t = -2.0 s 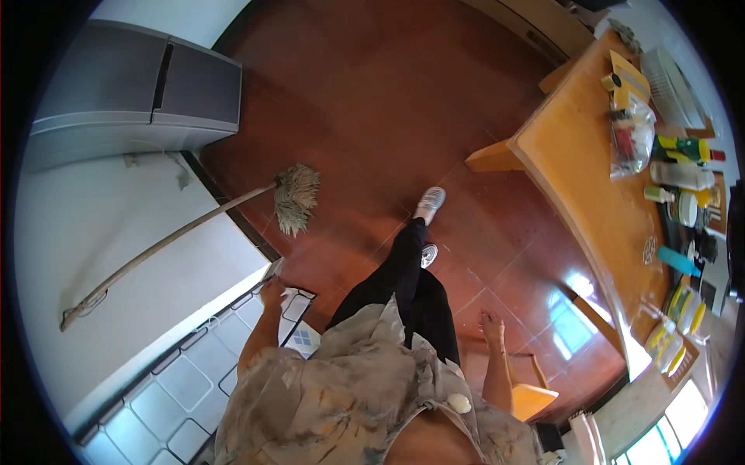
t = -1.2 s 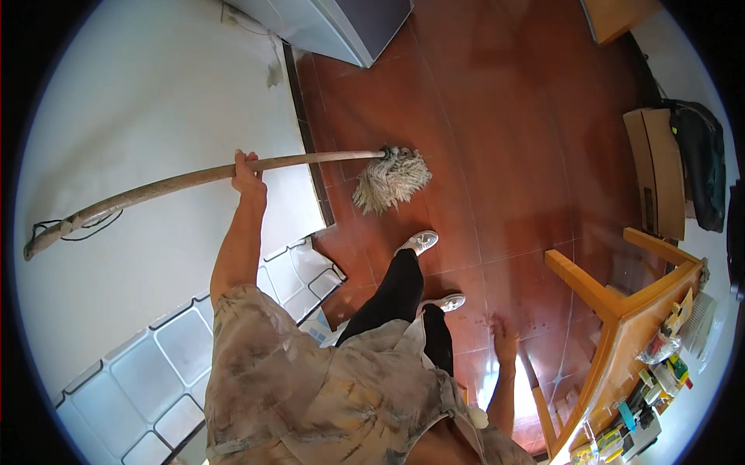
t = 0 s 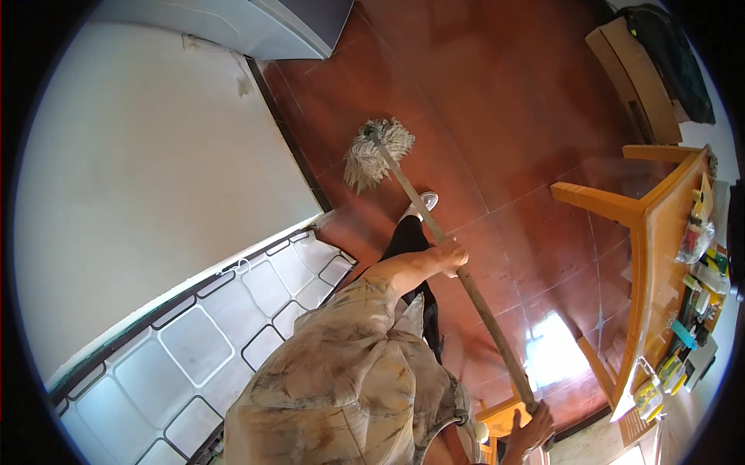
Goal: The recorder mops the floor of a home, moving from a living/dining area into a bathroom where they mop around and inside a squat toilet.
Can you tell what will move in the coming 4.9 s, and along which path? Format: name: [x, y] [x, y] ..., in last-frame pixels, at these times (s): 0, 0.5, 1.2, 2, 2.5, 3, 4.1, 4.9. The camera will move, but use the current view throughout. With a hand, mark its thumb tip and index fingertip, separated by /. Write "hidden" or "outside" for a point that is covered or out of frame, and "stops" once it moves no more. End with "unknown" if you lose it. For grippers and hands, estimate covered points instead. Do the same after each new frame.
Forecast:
string mop with wooden handle: [433, 227] [407, 230] [326, 141] [452, 296] [500, 292] [585, 199] [478, 383] [552, 332]
left hand: [456, 274]/[455, 265] [445, 300]/[444, 293] [345, 175]/[344, 170] [465, 380]/[466, 376] [444, 363]/[446, 361] [542, 212]/[551, 214] [377, 360]/[383, 358] [512, 299]/[517, 303]
right hand: [517, 412]/[545, 401] [516, 421]/[526, 417] [407, 276]/[423, 272] outside [447, 455]/[440, 451] [507, 299]/[507, 287] [336, 455]/[332, 444] [454, 375]/[455, 365]

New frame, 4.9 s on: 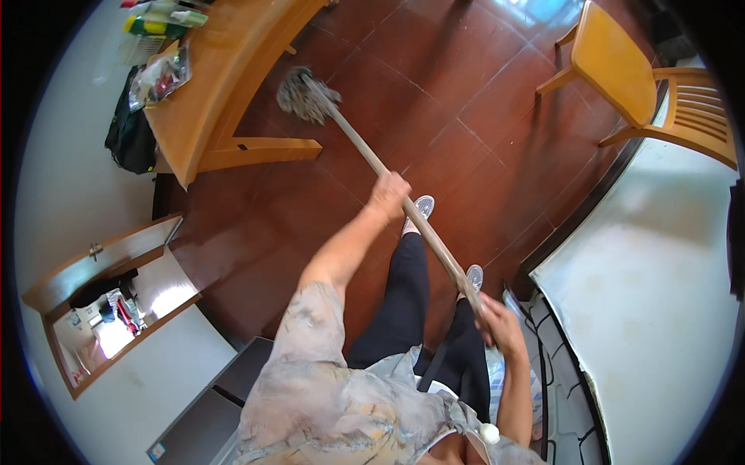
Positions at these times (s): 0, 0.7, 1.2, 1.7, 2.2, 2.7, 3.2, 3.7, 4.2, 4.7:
string mop with wooden handle: [378, 169] [348, 181] [394, 185] [445, 52] [436, 49] [380, 201] [422, 271] [470, 203] [519, 77] [469, 187]
left hand: [400, 205]/[403, 194] [373, 224]/[368, 218] [405, 248]/[403, 241] [431, 87]/[435, 84] [434, 78]/[438, 76] [403, 261]/[400, 253] [419, 339]/[423, 332] [442, 263]/[450, 258] [496, 97]/[506, 99] [443, 186]/[448, 186]
right hand: [482, 308]/[478, 296] [455, 347]/[455, 329] [446, 392]/[453, 378] [443, 207]/[445, 204] [436, 204]/[439, 197] [454, 413]/[457, 397] outside [408, 418]/[414, 407] [464, 214]/[464, 209] [372, 391]/[380, 376]

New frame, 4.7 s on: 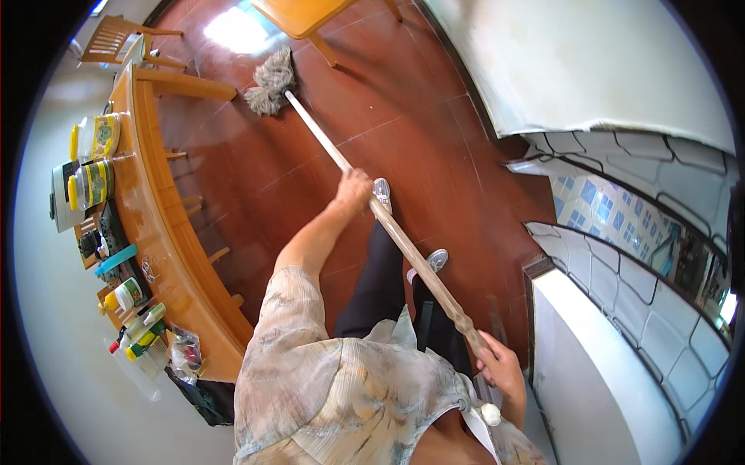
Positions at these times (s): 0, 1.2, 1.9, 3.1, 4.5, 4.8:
string mop with wooden handle: [359, 184] [492, 236] [469, 215] [505, 307] [537, 274] [584, 237]
white patterned door curtain panel: [640, 174] [640, 174] [640, 174] [640, 174] [640, 174] [668, 124]
left hand: [364, 197]/[366, 193] [491, 295]/[492, 290] [441, 229]/[443, 224] [480, 332]/[481, 330] [630, 233]/[647, 227] [648, 145]/[657, 117]
right hand: [480, 353]/[478, 336] [529, 440]/[518, 444] [500, 409]/[490, 408] outside/[423, 462] [460, 399]/[460, 401] [525, 354]/[521, 357]

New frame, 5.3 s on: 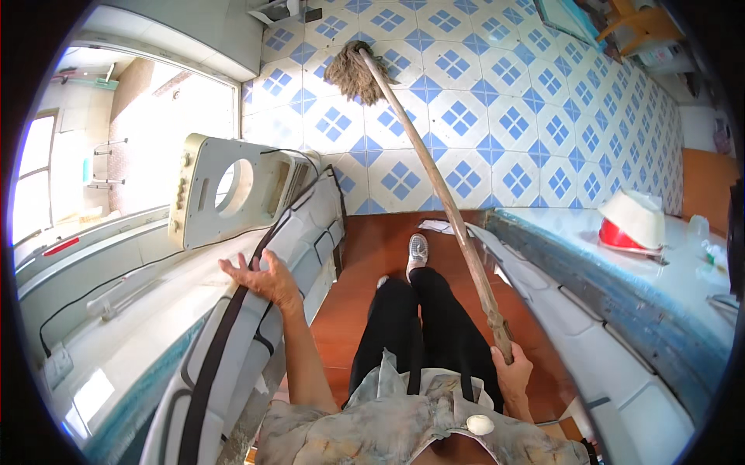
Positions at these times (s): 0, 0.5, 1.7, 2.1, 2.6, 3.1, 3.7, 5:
string mop with wooden handle: [433, 174] [426, 127] [354, 27] [313, 51] [276, 27] outside [207, 48] [154, 30]
white patterned door curtain panel: [250, 325] [291, 350] stops
left hand: [264, 252]/[221, 260] [351, 149]/[341, 128] [424, 30]/[422, 29] [384, 15]/[382, 13] outside outside [250, 29]/[250, 32] outside
right hand: [495, 351]/[503, 343] [564, 337]/[572, 337] [595, 19]/[612, 21] outside unknown

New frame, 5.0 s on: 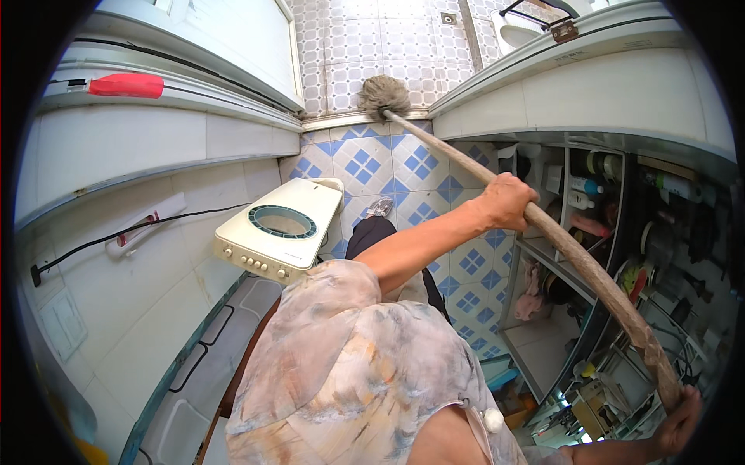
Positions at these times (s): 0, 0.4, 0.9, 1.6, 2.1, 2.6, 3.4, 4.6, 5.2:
string mop with wooden handle: [489, 180] [464, 204] [420, 217] [405, 92] [399, 31] outside outside outside outside
black commode chair: [538, 12] [538, 12] [538, 12] [538, 12] [538, 12] [538, 12] [538, 12] [559, 29] [560, 8]
left hand: [521, 220]/[522, 209] [461, 216]/[460, 208] [441, 263]/[442, 255] [426, 151]/[428, 145] [405, 73]/[409, 66] outside outside outside outside
right hand: [687, 397]/[693, 386] [652, 359]/[649, 358] [537, 396]/[542, 391] [511, 304]/[510, 302] [530, 156]/[534, 156] unknown

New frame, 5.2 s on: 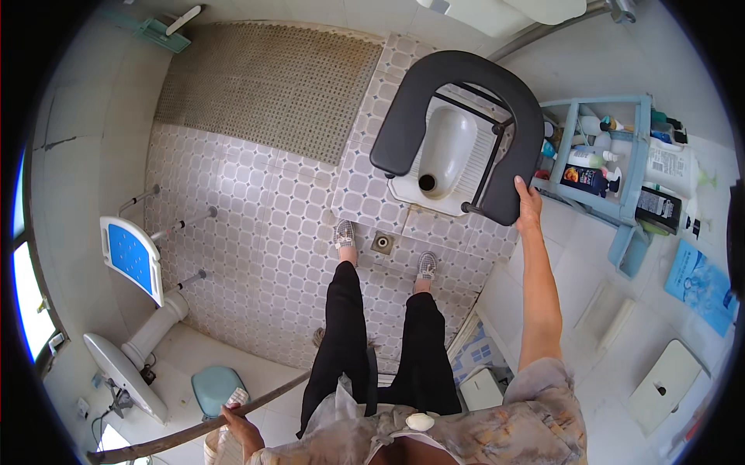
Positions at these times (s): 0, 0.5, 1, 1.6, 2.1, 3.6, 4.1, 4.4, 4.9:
string mop with wooden handle: [247, 408] [246, 404] [265, 392] [264, 388] [248, 350] outside outside [554, 449] [537, 382]
black commode chair: [458, 130] [353, 111] [238, 93] [253, 103] [264, 108] stops
left hand: [221, 409]/[232, 407] [220, 402]/[227, 402] [217, 381]/[228, 385] [237, 373]/[244, 381] [256, 341]/[261, 347] [386, 435]/[381, 430] outside outside [503, 323]/[507, 313]
right hand: [518, 177]/[516, 180] [375, 81]/[381, 91] [226, 77]/[230, 80] [295, 129]/[302, 128] [282, 175]/[290, 161] unknown

